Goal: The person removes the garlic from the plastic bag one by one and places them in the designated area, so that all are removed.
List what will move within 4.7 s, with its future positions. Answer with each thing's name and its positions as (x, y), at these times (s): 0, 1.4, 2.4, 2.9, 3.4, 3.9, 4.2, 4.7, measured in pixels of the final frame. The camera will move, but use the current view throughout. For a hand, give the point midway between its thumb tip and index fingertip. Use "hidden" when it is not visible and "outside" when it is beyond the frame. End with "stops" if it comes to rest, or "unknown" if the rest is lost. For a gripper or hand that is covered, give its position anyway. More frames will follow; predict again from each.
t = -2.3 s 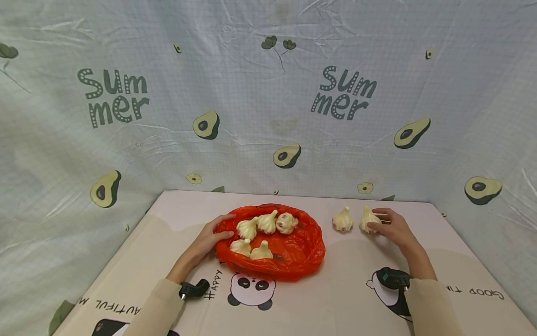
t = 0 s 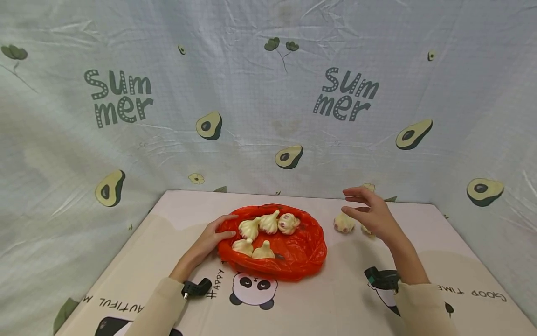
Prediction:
right hand: (339, 200) (292, 220) (266, 237) (261, 245) (260, 248) (261, 246) (262, 242) (266, 237)

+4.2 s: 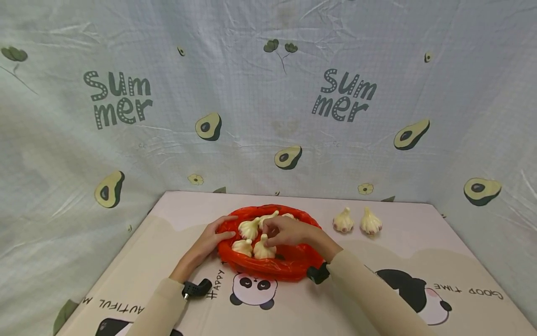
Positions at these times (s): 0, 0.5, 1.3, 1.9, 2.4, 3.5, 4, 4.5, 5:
white garlic bulb: (264, 249) (269, 244) (275, 239) (283, 236) (291, 236) (304, 237) (309, 234) (317, 227) (326, 222)
right hand: (262, 243) (266, 237) (267, 232) (276, 229) (284, 231) (296, 233) (300, 227) (309, 220) (318, 215)

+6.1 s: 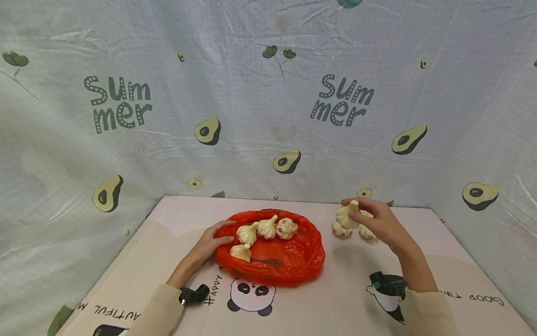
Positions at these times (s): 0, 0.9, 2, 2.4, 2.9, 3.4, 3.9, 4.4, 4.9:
white garlic bulb: (348, 216) (370, 212) (397, 220) (401, 223) (401, 227) (400, 230) stops
right hand: (341, 209) (366, 205) (392, 214) (396, 218) (395, 222) (396, 226) (397, 227) stops

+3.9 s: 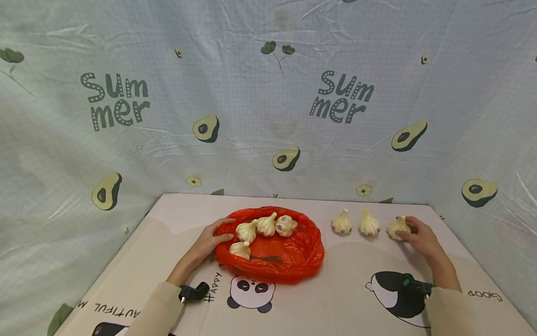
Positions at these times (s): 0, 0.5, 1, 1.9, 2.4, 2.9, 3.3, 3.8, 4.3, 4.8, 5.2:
right hand: (397, 224) (401, 228) (398, 226) (398, 226) (399, 225) (401, 218) (397, 209) (388, 202) (380, 199) (364, 200) (355, 201)

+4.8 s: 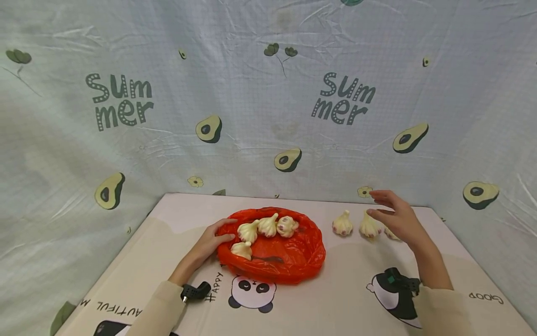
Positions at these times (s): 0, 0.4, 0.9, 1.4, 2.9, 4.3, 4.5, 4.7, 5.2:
white garlic bulb: (242, 251) (242, 251) (242, 251) (242, 251) (242, 250) (258, 252) stops
right hand: (365, 201) (356, 202) (342, 205) (323, 209) (251, 236) (251, 244) (250, 248) (249, 251) (247, 253)

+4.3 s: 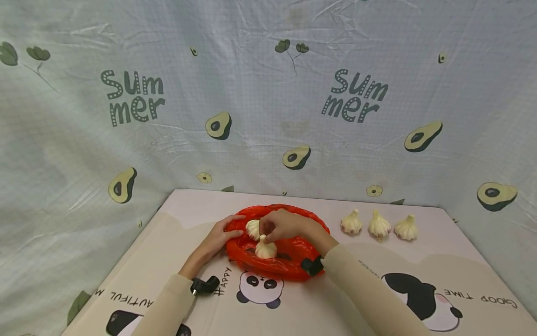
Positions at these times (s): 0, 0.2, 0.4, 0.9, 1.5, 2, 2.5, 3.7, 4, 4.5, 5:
white garlic bulb: (266, 248) (266, 250) (265, 250) (263, 249) (270, 243) (278, 238) (289, 235) (328, 237) (332, 237) (339, 233) (345, 229)
right hand: (259, 240) (258, 244) (257, 248) (255, 249) (261, 237) (271, 234) (283, 231) (323, 232) (328, 233) (333, 228) (341, 224)

